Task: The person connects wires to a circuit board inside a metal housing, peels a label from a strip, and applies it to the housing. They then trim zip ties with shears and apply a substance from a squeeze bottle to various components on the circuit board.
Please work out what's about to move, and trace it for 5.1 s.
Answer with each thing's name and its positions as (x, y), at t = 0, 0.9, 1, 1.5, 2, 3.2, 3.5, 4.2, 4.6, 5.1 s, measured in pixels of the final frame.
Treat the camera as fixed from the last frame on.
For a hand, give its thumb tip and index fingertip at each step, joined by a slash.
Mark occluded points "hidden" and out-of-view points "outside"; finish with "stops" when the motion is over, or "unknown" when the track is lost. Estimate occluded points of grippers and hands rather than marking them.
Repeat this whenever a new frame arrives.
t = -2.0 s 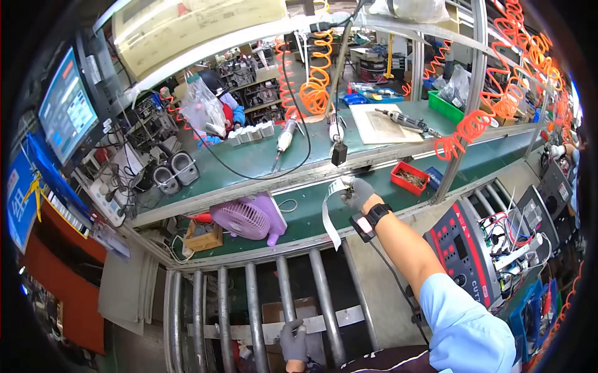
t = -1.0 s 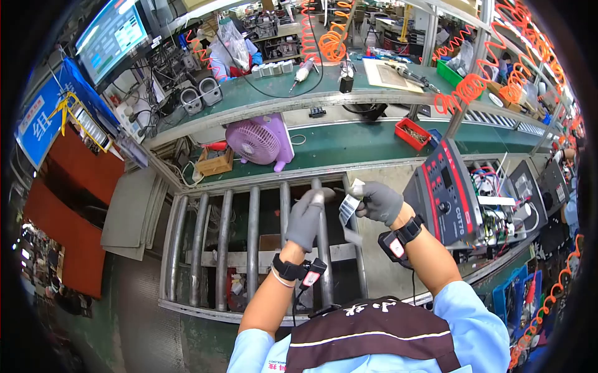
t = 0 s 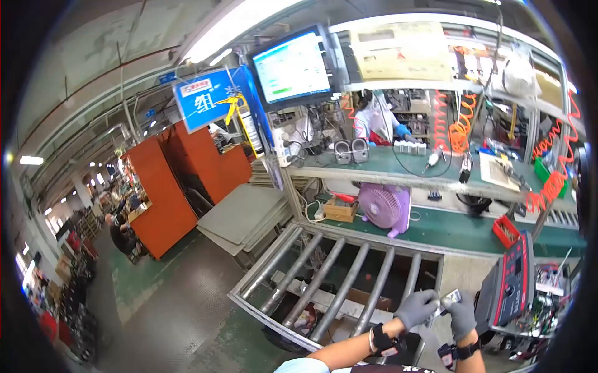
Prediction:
white barcode label strip: (445, 303) (435, 315) (438, 310) (445, 308) (450, 312) (449, 311) (450, 311) (458, 313) (460, 318) (494, 369)
left hand: (436, 302)/(435, 302) (432, 302)/(434, 308) (433, 302)/(436, 307) (435, 305)/(438, 308) (442, 309)/(445, 310) (440, 311)/(443, 312) (440, 310)/(444, 310) (440, 318)/(445, 320) (437, 334)/(440, 332) outside/(462, 372)
right hand: (444, 302)/(445, 300) (442, 303)/(440, 302) (445, 303)/(441, 300) (455, 311)/(448, 306) (461, 312)/(455, 305) (461, 311)/(459, 297) (464, 306)/(460, 296) (480, 299)/(477, 291) (483, 306)/(481, 297) (515, 368)/(519, 358)

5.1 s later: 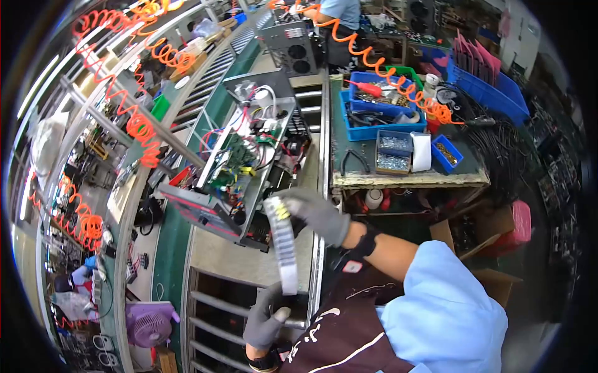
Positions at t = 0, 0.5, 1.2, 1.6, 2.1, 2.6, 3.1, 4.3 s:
white barcode label strip: (283, 241) (396, 139) (383, 109) (386, 116) (390, 125) (391, 121) (393, 121) hidden
left hand: (286, 310)/(282, 285) (203, 208)/(190, 199) (362, 140)/(357, 131) (380, 139)/(383, 140) (387, 150)/(389, 151) (386, 153)/(388, 154) (389, 148)/(389, 145) outside
right hand: (289, 203)/(278, 198) (399, 125)/(396, 126) (384, 107)/(378, 108) (390, 115)/(387, 113) (402, 127)/(398, 132) (388, 146)/(387, 151) (389, 146)/(389, 153) outside

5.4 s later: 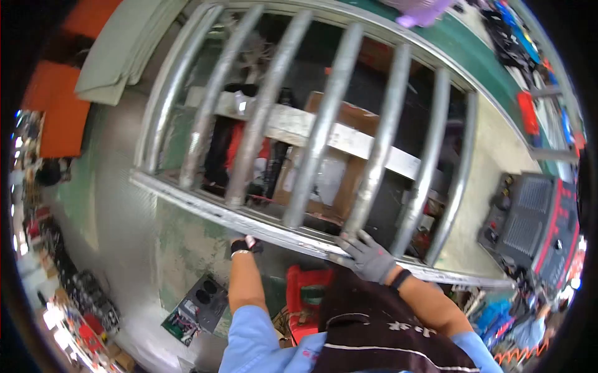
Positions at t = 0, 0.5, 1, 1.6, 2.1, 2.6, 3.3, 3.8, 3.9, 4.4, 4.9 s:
open metal machine housing with circuit boards: (533, 233) (533, 233) (533, 233) (533, 232) (538, 230) (537, 232) (529, 236) (535, 248) (533, 248) (531, 239) (534, 240)
black-handled shears: (479, 301) (479, 301) (479, 301) (479, 301) (479, 301) (479, 301) (479, 301) (479, 301) (481, 299) (487, 300) (494, 312)
left hand: (237, 227)/(238, 226) (233, 194)/(228, 175) unknown
right hand: (352, 265)/(329, 255) (362, 287)/(355, 259) (488, 322)/(493, 315) (489, 333)/(492, 336) (495, 327)/(495, 331) (498, 330)/(494, 333) (495, 336)/(497, 339) (485, 315)/(486, 315) (482, 310)/(483, 311) (486, 314)/(488, 314) (502, 328)/(503, 310)

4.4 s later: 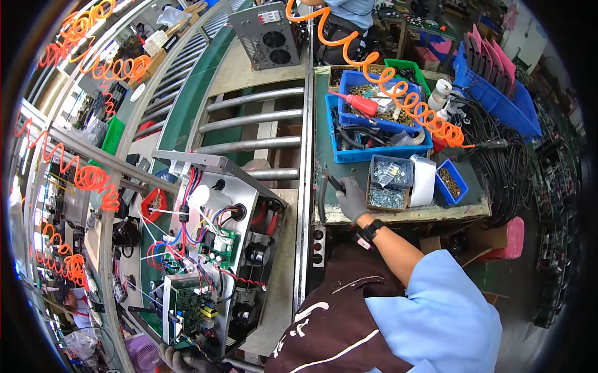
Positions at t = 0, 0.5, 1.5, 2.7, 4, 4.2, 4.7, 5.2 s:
black-handled shears: (327, 186) (313, 224) (215, 263) (173, 267) (148, 265) (172, 261) (180, 264) (170, 239)
bunch of white zip tie tails: hidden hidden hidden (104, 268) (134, 288) (146, 285) (174, 277) (142, 261)
left hand: (184, 355)/(178, 352) (191, 362)/(175, 356) (164, 270)/(156, 266) (115, 281)/(119, 275) (139, 302)/(137, 297) (157, 287)/(154, 280) (171, 284)/(175, 283) (141, 269)/(143, 260)
right hand: (339, 192)/(340, 183) (324, 211)/(300, 226) (228, 264)/(191, 246) (191, 282)/(162, 265) (150, 265)/(136, 266) (168, 251)/(151, 257) (176, 256)/(164, 256) (170, 234)/(153, 234)

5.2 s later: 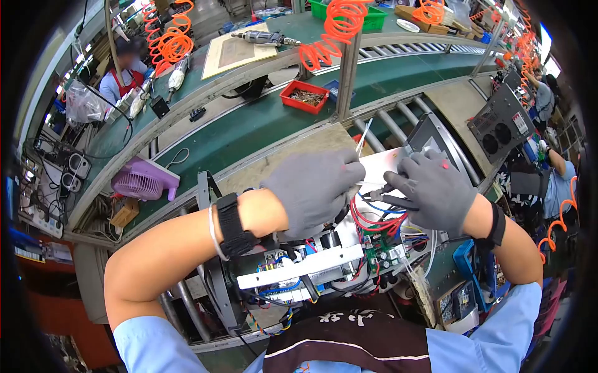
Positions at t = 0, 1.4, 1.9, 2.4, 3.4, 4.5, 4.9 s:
black-handled shears: (390, 197) (370, 174) (368, 175) (375, 175) (370, 175) (436, 215) (470, 209)
bunch of white zip tie tails: (355, 182) (355, 136) (360, 134) (359, 146) (358, 142) (424, 186) (426, 169)
left hand: (344, 187)/(351, 180) (350, 151)/(342, 152) (353, 150)/(348, 155) (352, 153)/(350, 154) (353, 154)/(349, 162) (420, 199)/(397, 197) (419, 182)/(408, 183)
right hand: (412, 205)/(395, 179) (390, 191)/(382, 170) (389, 194)/(379, 173) (397, 193)/(396, 182) (385, 193)/(385, 182) (446, 232)/(451, 205) (472, 232)/(476, 215)

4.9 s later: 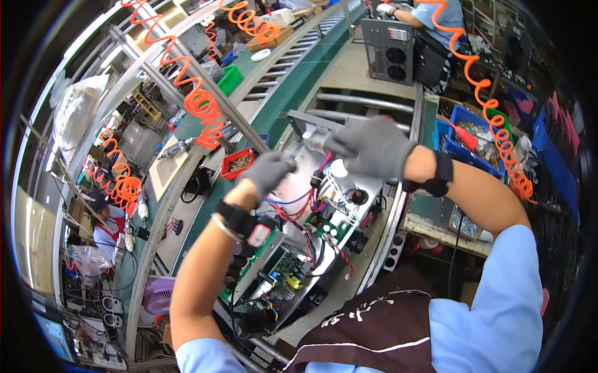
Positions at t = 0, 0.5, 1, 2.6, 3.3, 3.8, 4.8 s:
black-handled shears: (335, 146) (436, 217) hidden (435, 210) stops
bunch of white zip tie tails: (294, 152) (104, 231) outside hidden hidden hidden hidden
left hand: (294, 164)/(293, 170) (131, 260)/(143, 254) outside (239, 325)/(246, 319) (313, 275)/(297, 268) (336, 193)/(330, 189) (339, 198)/(340, 192)
right hand: (354, 158)/(349, 144) (430, 211)/(430, 204) (428, 203)/(435, 193) (487, 141)/(487, 138) (475, 123)/(477, 123) (469, 122)/(466, 115) (346, 201)/(343, 203)

